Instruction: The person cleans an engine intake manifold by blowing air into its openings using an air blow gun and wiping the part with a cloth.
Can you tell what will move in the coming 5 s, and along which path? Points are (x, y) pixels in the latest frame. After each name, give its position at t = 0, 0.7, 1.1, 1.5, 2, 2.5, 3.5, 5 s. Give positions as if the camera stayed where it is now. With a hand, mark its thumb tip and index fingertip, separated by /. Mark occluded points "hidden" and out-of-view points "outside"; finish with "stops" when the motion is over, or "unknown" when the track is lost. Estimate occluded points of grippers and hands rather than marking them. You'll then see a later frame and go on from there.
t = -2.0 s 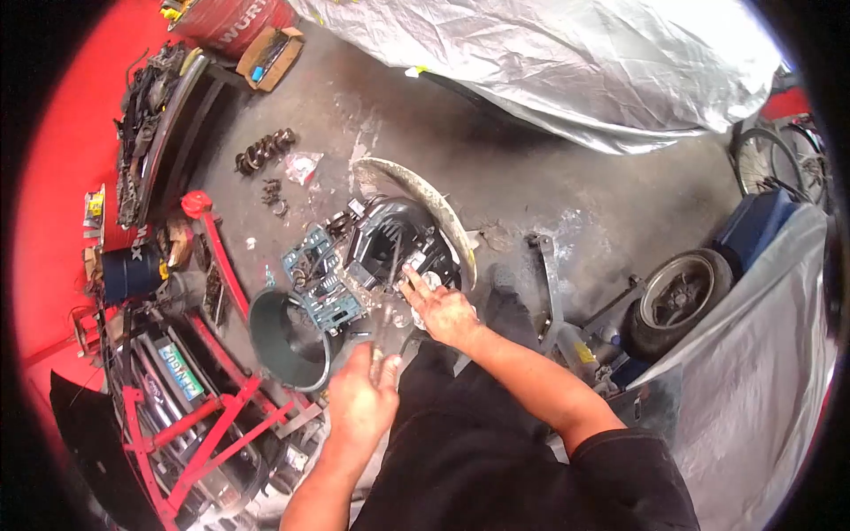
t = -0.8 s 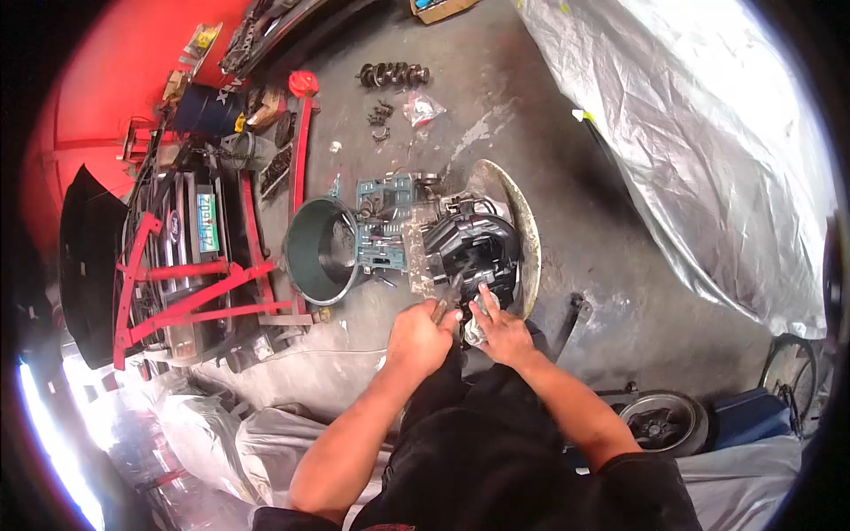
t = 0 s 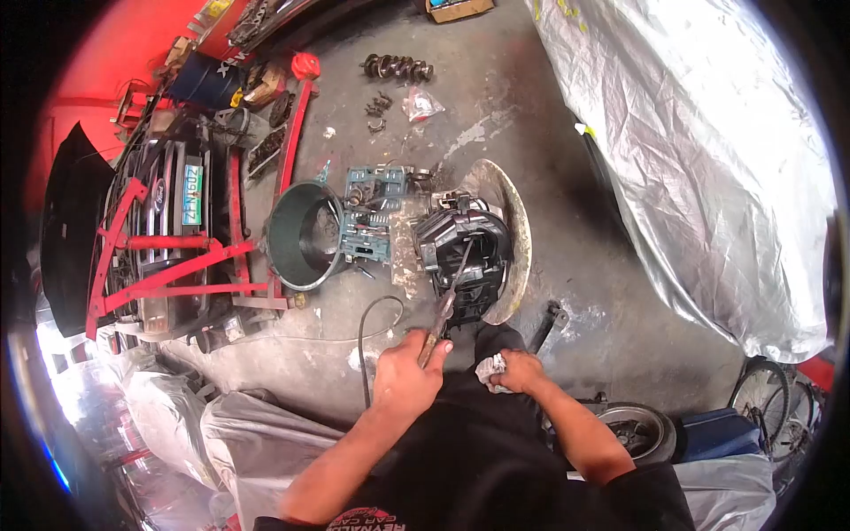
metal air blow gun with hose: (442, 315) (424, 299) (406, 308) (405, 308) (456, 315) (434, 323) (324, 342) (329, 304)
white cleaning cloth: (490, 372) (460, 363) (463, 309) (458, 285) (474, 297) (470, 294) (472, 277) (508, 279)
left hand: (448, 344)/(427, 343) (435, 317)/(412, 319) (414, 324)/(388, 329) (410, 335)/(386, 341) (462, 342)/(433, 339) (441, 346)/(417, 339) (317, 361)/(315, 358) (323, 311)/(331, 316)
right hand: (491, 381)/(502, 359) (467, 377)/(469, 352) (466, 328)/(470, 299) (464, 302)/(465, 281) (464, 318)/(460, 302) (471, 318)/(465, 305) (476, 294)/(477, 267) (500, 302)/(509, 275)

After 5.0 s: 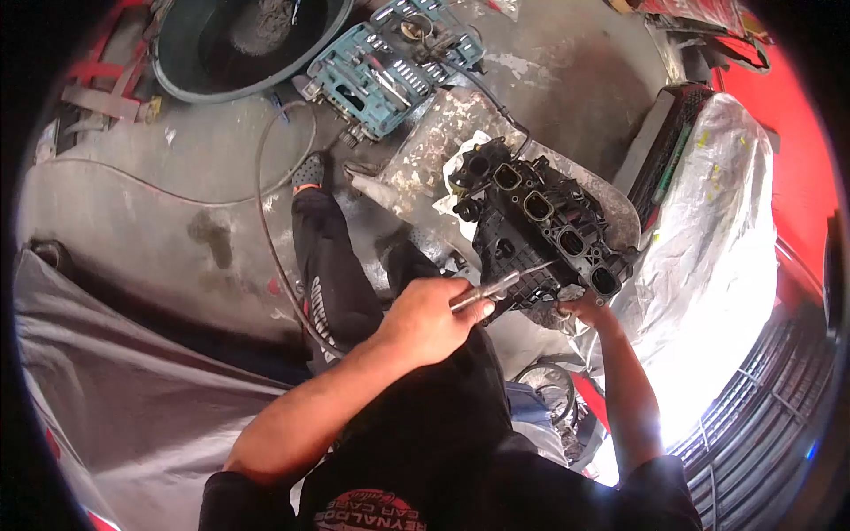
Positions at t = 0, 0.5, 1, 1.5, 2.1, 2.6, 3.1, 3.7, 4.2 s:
metal air blow gun with hose: (489, 289) (483, 270) (452, 235) (479, 227) (484, 241) (481, 248) (490, 229) (503, 227) (500, 236)
left hand: (491, 308)/(471, 305) (481, 288)/(459, 283) (444, 252)/(432, 257) (478, 245)/(461, 251) (482, 251)/(467, 248) (483, 266)/(467, 266) (490, 243)/(472, 247) (504, 242)/(479, 242) (499, 250)/(474, 245)
right hand: (555, 311)/(563, 287) (556, 301)/(564, 267) (560, 301)/(559, 287) (563, 305)/(564, 288) (558, 306)/(567, 262) (557, 305)/(568, 261) (557, 301)/(573, 264) (559, 304)/(575, 271) (557, 302)/(581, 271)

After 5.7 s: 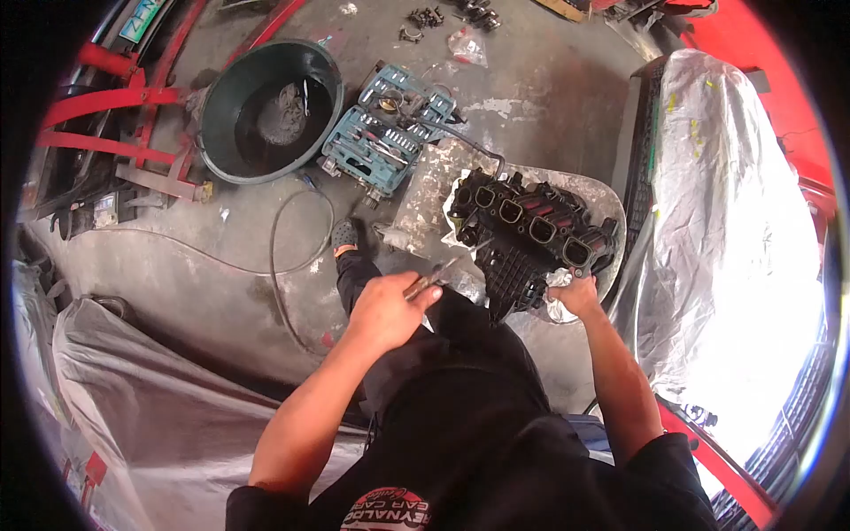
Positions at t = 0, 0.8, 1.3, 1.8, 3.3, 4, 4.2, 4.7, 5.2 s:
metal air blow gun with hose: (430, 279) (406, 239) (416, 241) (447, 291) (448, 336) (417, 319) (460, 326) (471, 309) (436, 312)
white cleaning cloth: (559, 295) (528, 369) (458, 436) (499, 369) (469, 362) (461, 345) (468, 338) (462, 310) (469, 302)
left hand: (438, 290)/(417, 293) (412, 248)/(395, 249) (412, 253)/(395, 254) (432, 311)/(412, 307) (439, 352)/(424, 342) (398, 334)/(390, 322) (451, 338)/(433, 332) (458, 321)/(438, 322) (416, 327)/(408, 314)
right hand: (551, 294)/(564, 260) (542, 353)/(551, 355) (461, 429)/(452, 428) (502, 351)/(521, 343) (492, 348)/(509, 354) (488, 352)/(487, 360) (491, 341)/(485, 345) (480, 330)/(471, 327) (471, 325)/(484, 307)

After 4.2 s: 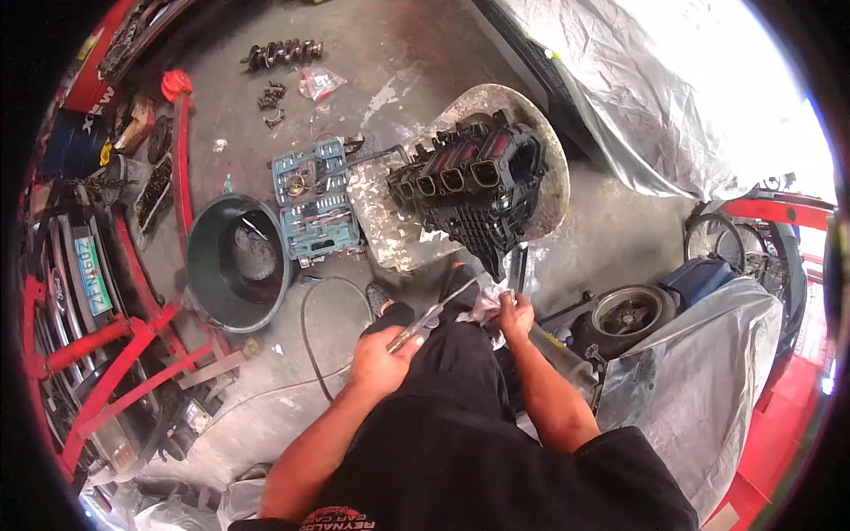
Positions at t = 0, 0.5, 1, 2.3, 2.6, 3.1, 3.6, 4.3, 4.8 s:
metal air blow gun with hose: (422, 323) (416, 305) (399, 326) (417, 312) (414, 306) (432, 319) (441, 322) (445, 315) (426, 310)
white cleaning cloth: (487, 304) (461, 289) (465, 276) (467, 268) (461, 268) (463, 321) (477, 307) (463, 330) (467, 346)
left hand: (419, 338)/(407, 341) (410, 324)/(399, 335) (387, 350)/(380, 343) (414, 329)/(401, 330) (411, 326)/(400, 322) (429, 336)/(412, 337) (441, 342)/(427, 335) (444, 332)/(430, 342) (421, 324)/(406, 338)
right hand: (505, 293)/(509, 297) (487, 293)/(482, 294) (482, 292)/(482, 269) (472, 285)/(473, 276) (463, 287)/(463, 278) (502, 342)/(503, 336) (495, 322)/(500, 301) (497, 341)/(492, 333) (499, 362)/(495, 361)

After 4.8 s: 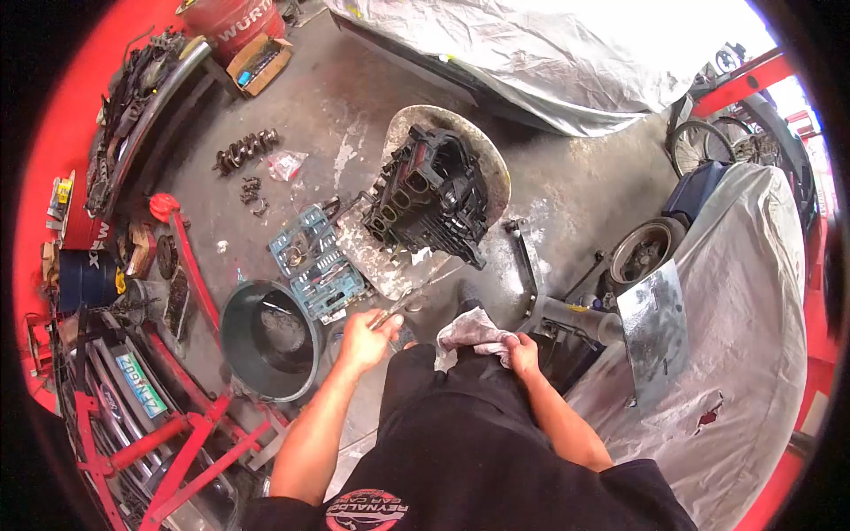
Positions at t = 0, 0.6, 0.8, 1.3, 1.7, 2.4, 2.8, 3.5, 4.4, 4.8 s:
metal air blow gun with hose: (401, 305) (418, 306) (416, 303) (430, 306) (432, 307) (461, 298) (442, 300) (474, 269) (485, 265) (487, 251)
white cleaning cloth: (471, 335) (485, 285) (481, 271) (477, 276) (467, 269) (499, 256) (488, 249) (494, 266) (500, 252) (508, 282)
left hand: (400, 317)/(393, 334) (420, 322)/(414, 335) (420, 316)/(414, 331) (432, 326)/(422, 330) (437, 327)/(427, 327) (462, 314)/(447, 314) (449, 322)/(433, 322) (481, 281)/(464, 286) (492, 279)/(474, 280) (500, 264)/(481, 269)
right hand: (505, 338)/(504, 339) (493, 297)/(503, 299) (491, 269)/(493, 269) (494, 277)/(491, 272) (470, 269)/(474, 250) (490, 259)/(488, 251) (476, 272)/(471, 251) (510, 249)/(512, 248) (510, 255)/(511, 255) (510, 266)/(502, 266)

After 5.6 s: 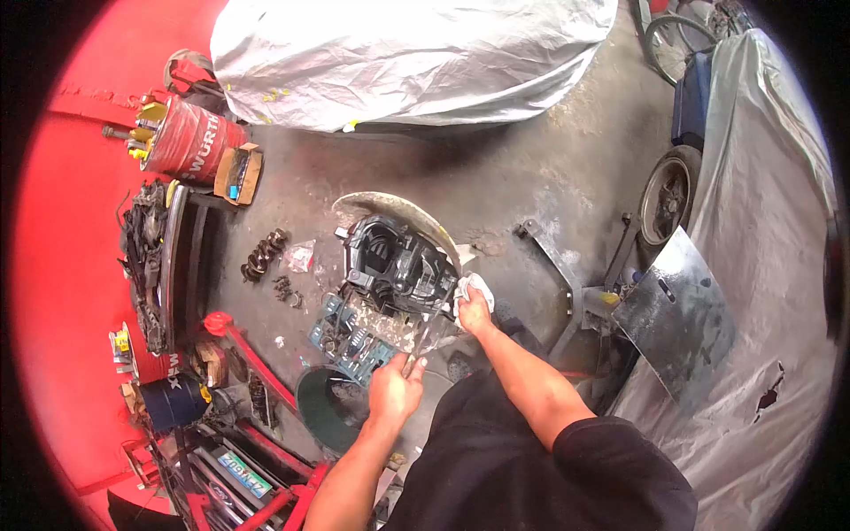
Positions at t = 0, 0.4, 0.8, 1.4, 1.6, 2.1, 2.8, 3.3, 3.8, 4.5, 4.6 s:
metal air blow gun with hose: (417, 348) (414, 369) (378, 406) (383, 398) (397, 379) (413, 368) (402, 402) (389, 389) (423, 380) (418, 401) (415, 401)
white cleaning cloth: (473, 291) (469, 287) (457, 292) (480, 295) (496, 310) (461, 295) (471, 278) (457, 279) (473, 292) (458, 291) (460, 290)
left hand: (424, 361)/(410, 361) (416, 385)/(404, 379) (380, 431)/(373, 423) (386, 416)/(380, 410) (399, 396)/(394, 398) (420, 381)/(410, 389) (402, 424)/(398, 418) (402, 410)/(396, 407) (430, 393)/(425, 405) (426, 414)/(415, 410) (425, 418)/(414, 414)
right hand: (459, 299)/(464, 287) (464, 295)/(470, 280) (453, 302)/(454, 282) (496, 283)/(497, 275) (517, 297)/(513, 295) (464, 304)/(465, 290) (457, 310)/(446, 286) (452, 310)/(449, 286) (476, 293)/(473, 283) (465, 314)/(460, 305) (466, 314)/(461, 301)

